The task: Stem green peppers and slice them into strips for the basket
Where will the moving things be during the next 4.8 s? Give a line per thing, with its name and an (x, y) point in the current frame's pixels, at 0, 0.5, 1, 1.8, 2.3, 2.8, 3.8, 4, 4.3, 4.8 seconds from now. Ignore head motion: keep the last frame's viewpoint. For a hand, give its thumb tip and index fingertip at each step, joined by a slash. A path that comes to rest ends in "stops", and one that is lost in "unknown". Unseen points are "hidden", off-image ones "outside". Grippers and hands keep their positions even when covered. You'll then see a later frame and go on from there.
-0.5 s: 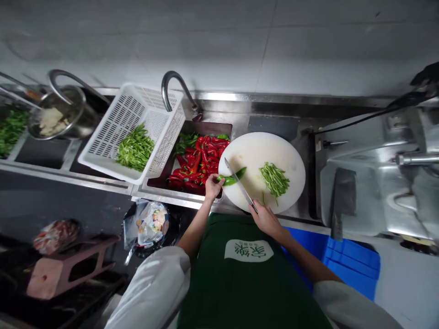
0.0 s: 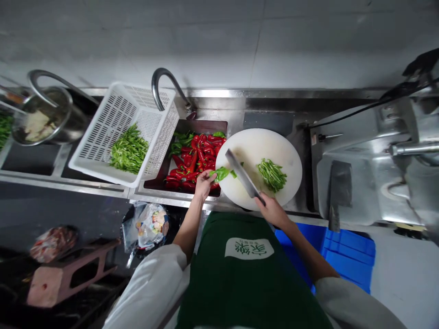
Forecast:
steel cleaver with black handle: (243, 176) (279, 178) (289, 177) (253, 185) (256, 181) (255, 186) (254, 184) (253, 184) (254, 185) (255, 188)
small green pepper: (222, 174) (241, 172) (246, 176) (241, 182) (242, 182) (241, 180) (247, 182) stops
left hand: (219, 174)/(215, 172) (238, 173)/(235, 170) (242, 180)/(244, 174) (238, 188)/(244, 179) (243, 183)/(245, 182) (237, 180)/(236, 173) (247, 183)/(248, 181) (246, 182)/(247, 180) (248, 182)/(249, 183) (249, 181)/(250, 184)
right hand: (255, 199)/(256, 203) (279, 204)/(282, 214) (287, 203)/(290, 212) (267, 209)/(267, 213) (267, 203)/(266, 203) (265, 207)/(265, 207) (264, 207)/(263, 207) (263, 207)/(262, 207) (264, 207)/(262, 206) (271, 213)/(268, 208)

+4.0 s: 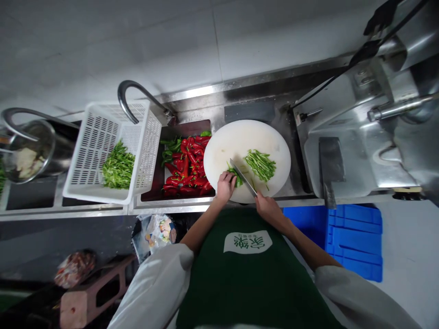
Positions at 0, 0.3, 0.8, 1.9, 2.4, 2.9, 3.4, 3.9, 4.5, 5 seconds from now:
steel cleaver with black handle: (244, 177) (244, 178) (246, 181) (241, 176) (240, 176) (242, 180) (240, 175) (236, 176) stops
right hand: (257, 198)/(256, 198) (257, 198)/(256, 197) (265, 202)/(262, 198) (254, 194)/(254, 194) (255, 198)/(255, 197) (253, 197)/(254, 199) (253, 196)/(254, 197) (249, 195)/(251, 197) (248, 194)/(250, 195) (248, 198)/(248, 196)

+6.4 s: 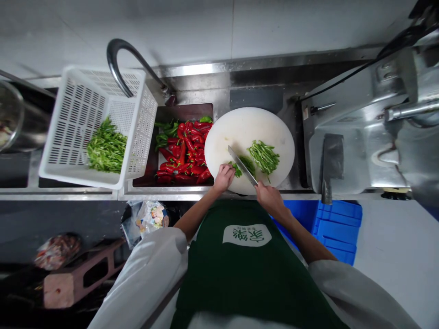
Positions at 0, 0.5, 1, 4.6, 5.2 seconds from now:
steel cleaver with black handle: (244, 167) (239, 165) (231, 161) (217, 166) (154, 194)
thick green pepper: hidden hidden hidden (169, 155) (186, 181)
left hand: (235, 172)/(237, 171) (237, 172)/(238, 171) (234, 173)/(236, 172) (169, 160)/(166, 153) (191, 179)/(186, 168)
right hand: (257, 188)/(258, 188) (251, 185)/(252, 185) (247, 182)/(248, 180) (239, 172)/(243, 170) (183, 174)/(192, 173)

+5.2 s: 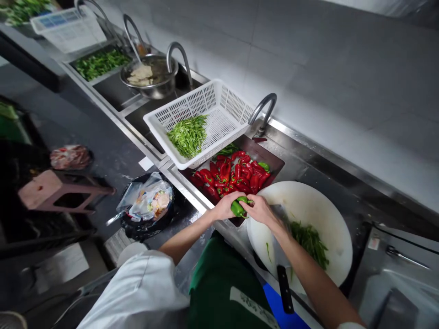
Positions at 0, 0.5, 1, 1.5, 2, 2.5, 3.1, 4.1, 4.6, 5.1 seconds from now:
thick green pepper: (238, 209) (231, 196) (233, 196) (233, 203) (237, 199) (241, 205) (238, 196) (228, 197) (208, 190) (210, 178)
curved green pepper: (244, 201) (246, 200) hidden hidden hidden hidden hidden hidden hidden (220, 192)
left hand: (245, 212)/(247, 199) (238, 201)/(237, 191) (233, 197)/(235, 191) (235, 209)/(238, 203) (238, 204)/(241, 199) (241, 206)/(243, 201) (234, 200)/(233, 192) (225, 202)/(225, 195) unknown
right hand: (242, 202)/(248, 208) (238, 198)/(243, 205) (228, 199)/(231, 196) (230, 204)/(231, 206) (234, 199)/(240, 204) (237, 201)/(242, 209) (234, 196)/(238, 199) (230, 200)/(229, 198) (204, 202)/(203, 195) (243, 236)/(240, 226)

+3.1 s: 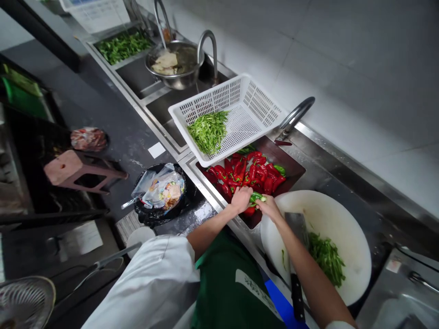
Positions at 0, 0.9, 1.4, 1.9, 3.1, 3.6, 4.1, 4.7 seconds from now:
steel cleaver with black handle: (296, 239) (296, 239) (296, 239) (296, 239) (319, 259) (331, 264) (321, 260) (299, 256)
thick green pepper: (254, 198) (244, 198) (229, 191) (227, 176) (268, 191) (300, 244) (288, 242) (288, 242)
curved green pepper: hidden hidden hidden (236, 192) (278, 215) (293, 224) (280, 213) (234, 213)
left hand: (250, 202)/(251, 194) (241, 203)/(242, 195) unknown
right hand: (252, 199)/(255, 201) (248, 202)/(247, 200) (227, 202)/(225, 196) (261, 241)/(258, 230) (314, 287)/(312, 294) (313, 289)/(308, 278) (302, 289)/(310, 266) (277, 283)/(291, 266)

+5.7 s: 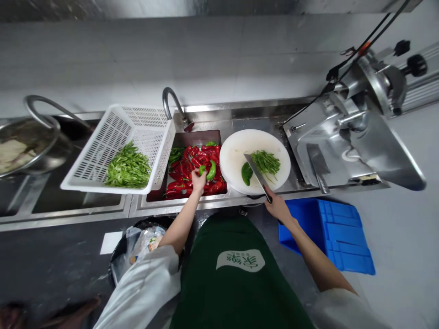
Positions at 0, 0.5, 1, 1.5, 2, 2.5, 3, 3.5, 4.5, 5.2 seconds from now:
steel cleaver with black handle: (257, 174) (268, 178) (268, 170) (259, 170) (251, 166) (253, 171) (255, 173) (250, 168) (253, 169) (245, 160)
curved green pepper: (211, 172) (232, 147) stops
left hand: (206, 171)/(200, 171) (237, 154)/(232, 156) (245, 170)/(249, 168) (242, 174)/(242, 172) (241, 171)/(242, 171) (245, 171)/(244, 172) stops
right hand: (267, 200)/(264, 184) (280, 201)/(274, 190) (278, 187)/(275, 189) (275, 182)/(274, 184) (267, 181)/(266, 182) (271, 184)/(268, 184) (269, 186)/(269, 188) (263, 183)/(263, 184) (271, 187)/(267, 184) (261, 176)/(259, 175)

